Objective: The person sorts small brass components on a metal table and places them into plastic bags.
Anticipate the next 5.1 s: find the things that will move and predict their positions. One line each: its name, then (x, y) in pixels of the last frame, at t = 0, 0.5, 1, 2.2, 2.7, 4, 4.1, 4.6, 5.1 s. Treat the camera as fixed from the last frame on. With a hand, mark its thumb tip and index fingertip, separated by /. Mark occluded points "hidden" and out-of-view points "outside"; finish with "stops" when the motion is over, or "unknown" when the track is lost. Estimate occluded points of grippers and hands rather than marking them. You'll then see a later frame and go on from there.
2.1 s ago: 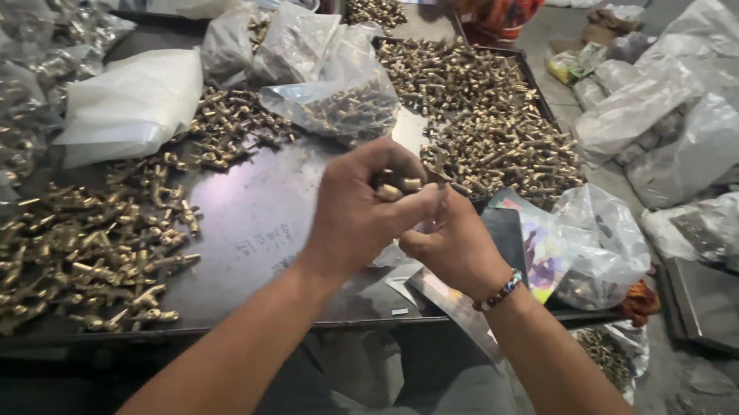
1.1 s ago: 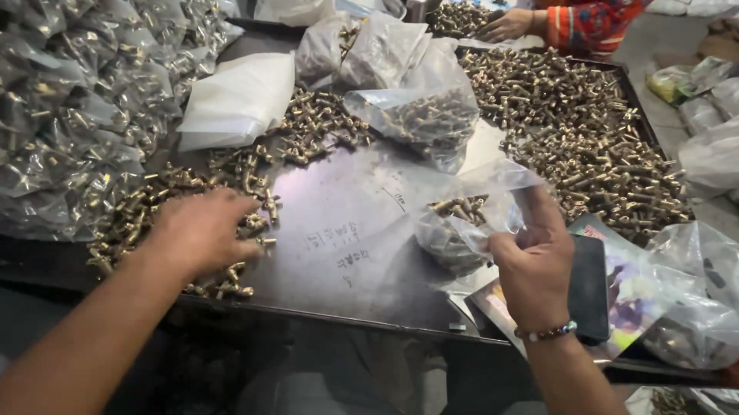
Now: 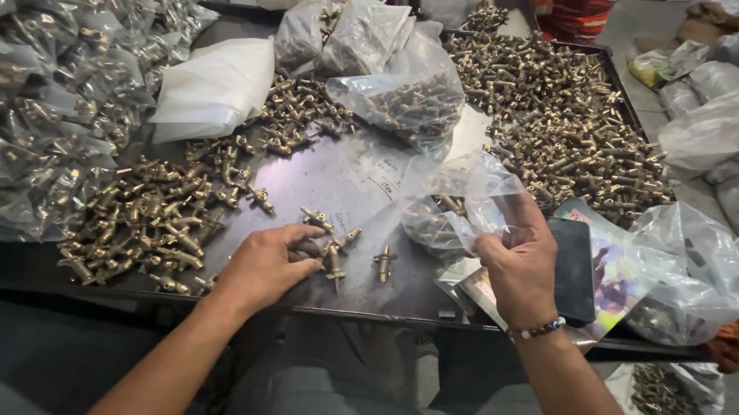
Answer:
clear plastic bag full of brass parts: (453, 210) (452, 209) (449, 205) (470, 212) (471, 212) (365, 114) (363, 109) (350, 102) (371, 107)
handful of brass parts: (329, 248) (336, 253) (374, 252) (494, 144) hidden hidden hidden hidden hidden
left hand: (316, 266)/(320, 235) (314, 235)/(317, 215) (402, 288)/(385, 230) (508, 99)/(516, 101) (496, 188)/(500, 156) (195, 74)/(197, 67) (170, 121)/(169, 107) (204, 131)/(198, 106) (174, 65)/(162, 58)
right hand: (480, 235)/(501, 175) (480, 234)/(498, 172) (478, 232)/(493, 171) (495, 226)/(514, 143) (508, 222)/(518, 147) (377, 134)/(394, 76) (372, 151)/(394, 86) (361, 179)/(359, 118) (254, 178)/(261, 125)

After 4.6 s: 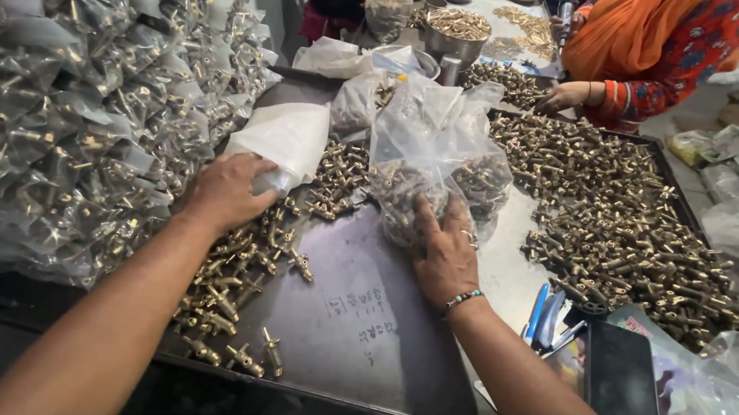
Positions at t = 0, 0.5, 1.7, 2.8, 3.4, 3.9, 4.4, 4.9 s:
clear plastic bag full of brass parts: (416, 179) (436, 185) stops
clear plastic bag: (277, 144) (273, 148) (438, 308) (493, 325) (497, 340) (491, 338) (467, 312) (481, 311)
handful of brass parts: hidden hidden hidden hidden hidden hidden (238, 356) (263, 336)
left hand: (271, 192)/(269, 168) (258, 134)/(249, 129) (448, 196)/(455, 194) (438, 326)/(429, 322) (416, 327)/(430, 322) (462, 367)/(474, 367) (402, 337)/(400, 327) (284, 372)/(263, 298)
right hand: (416, 251)/(422, 194) (321, 249)/(333, 198) (476, 337)/(575, 269) (437, 312)/(454, 313) (482, 317)/(499, 315) (468, 335)/(471, 321) (511, 318)/(494, 305) (497, 346)/(486, 308)

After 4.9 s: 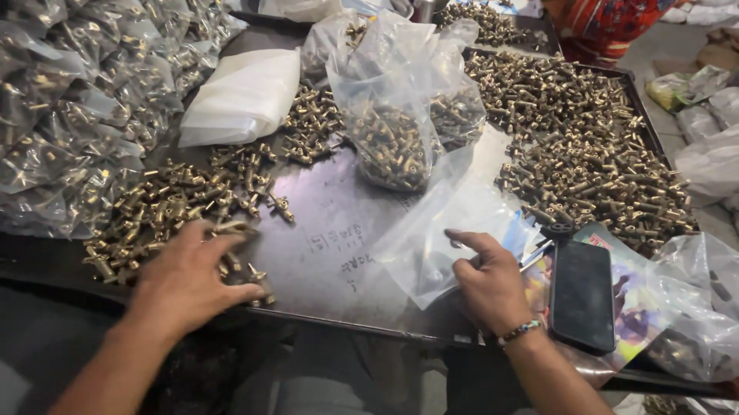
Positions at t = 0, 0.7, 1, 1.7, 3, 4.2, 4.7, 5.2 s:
clear plastic bag: (445, 236) (486, 236) (484, 235) (492, 239) (463, 242) (451, 237) (448, 239) (454, 240)
handful of brass parts: (237, 263) (381, 250) (381, 250) (409, 238) (437, 241) hidden hidden hidden
handful of brass parts: hidden hidden hidden hidden hidden (265, 214) (284, 247) (349, 234)
left hand: (260, 295)/(236, 232) (305, 265)/(286, 236) (347, 213)/(361, 189) (420, 277)/(430, 227) (415, 233)/(411, 222) (263, 228)/(260, 199) (267, 287)/(262, 244) (312, 204)/(318, 177)
right hand: (458, 265)/(449, 233) (481, 264)/(499, 226) (477, 265)/(495, 226) (493, 266)/(496, 233) (457, 265)/(464, 215) (458, 280)/(473, 230) (454, 280)/(469, 230) (460, 281)/(476, 228)

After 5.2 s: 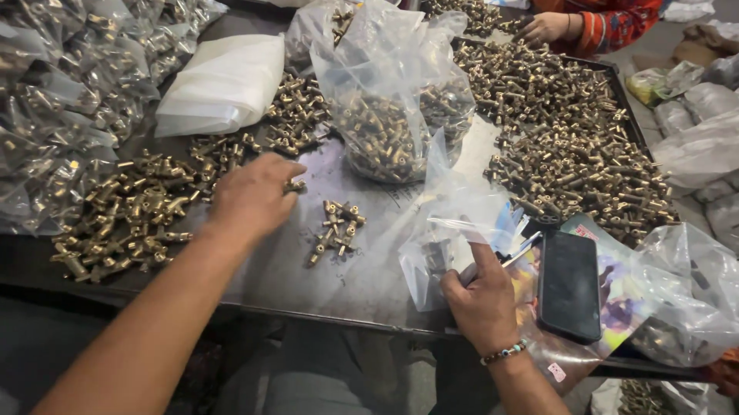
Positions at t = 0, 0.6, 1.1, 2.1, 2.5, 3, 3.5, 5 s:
clear plastic bag: (445, 233) (439, 231) (432, 226) (426, 215) (452, 184) (456, 212) (442, 223) (435, 225)
handful of brass parts: (336, 228) (329, 228) (358, 224) (334, 211) (452, 204) hidden hidden hidden
handful of brass parts: hidden hidden hidden hidden hidden (244, 171) (269, 206) (319, 248)
left hand: (297, 197)/(302, 169) (317, 228)/(305, 212) (369, 246)/(361, 207) (333, 178)/(336, 175) (481, 205)/(481, 171) (282, 186)/(271, 150) (255, 221)/(265, 175) (283, 232)/(285, 214)
right hand: (450, 274)/(466, 220) (448, 272)/(464, 217) (458, 255)/(470, 191) (451, 232)/(453, 171) (465, 221)/(464, 167) (462, 249)/(491, 183) (447, 275)/(475, 217) (444, 272)/(471, 214)

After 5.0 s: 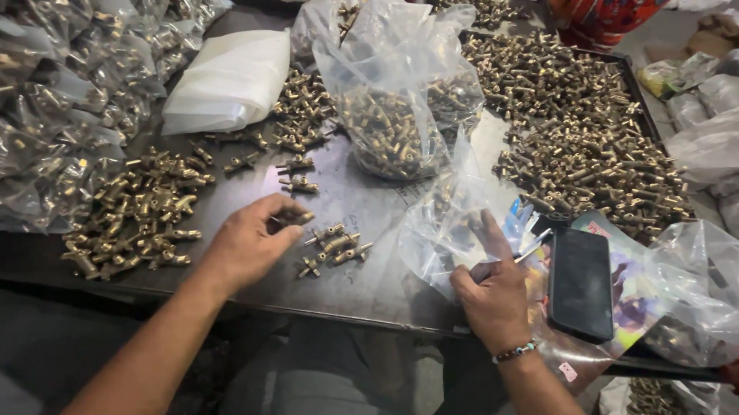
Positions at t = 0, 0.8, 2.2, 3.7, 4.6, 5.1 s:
clear plastic bag: (448, 225) (457, 200) (462, 201) (441, 222) stops
handful of brass parts: (333, 247) (353, 223) hidden hidden hidden hidden
handful of brass parts: (296, 171) (296, 171) (296, 171) (337, 215) (326, 235) (324, 231)
left hand: (297, 231)/(299, 213) (368, 234)/(363, 218) (391, 227)/(399, 209) (352, 226)/(349, 197) (283, 213)/(291, 201) (293, 219)/(304, 202)
right hand: (456, 271)/(483, 213) (476, 235)/(490, 165) (496, 224)/(531, 152) (452, 280)/(488, 224) (451, 276)/(487, 220) (450, 274)/(487, 218)

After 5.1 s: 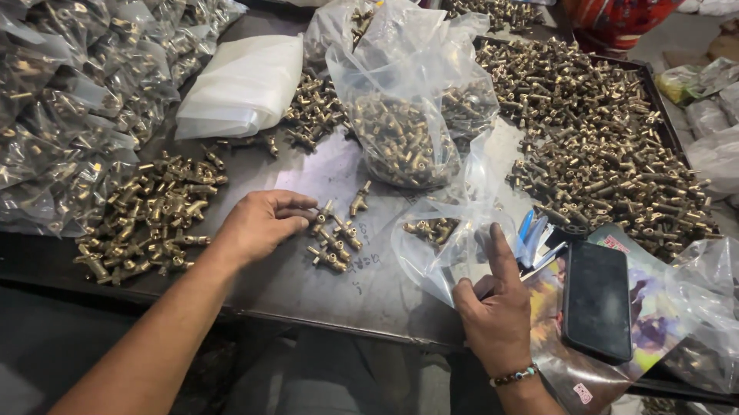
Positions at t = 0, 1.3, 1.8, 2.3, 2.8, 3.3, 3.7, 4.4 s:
clear plastic bag: (448, 231) (455, 216) (464, 203) (498, 196) (451, 242) (452, 241) (454, 243) (469, 246)
handful of brass parts: (334, 236) (360, 256) (418, 189) hidden hidden hidden hidden hidden
handful of brass parts: hidden (186, 238) (186, 238) (186, 238) (199, 227) (328, 252) (328, 252) (356, 235)
left hand: (303, 224)/(314, 207) (372, 283)/(363, 258) (449, 198)/(443, 192) (449, 242)/(475, 187) (219, 260)/(210, 205) (274, 271)/(280, 226) (286, 274)/(293, 230) (340, 249)/(344, 215)
right hand: (460, 283)/(500, 227) (488, 256)/(514, 201) (464, 232)/(484, 159) (514, 219)/(519, 151) (463, 289)/(488, 242) (465, 290)/(487, 248) (465, 289)/(490, 245) (497, 286)/(536, 234)

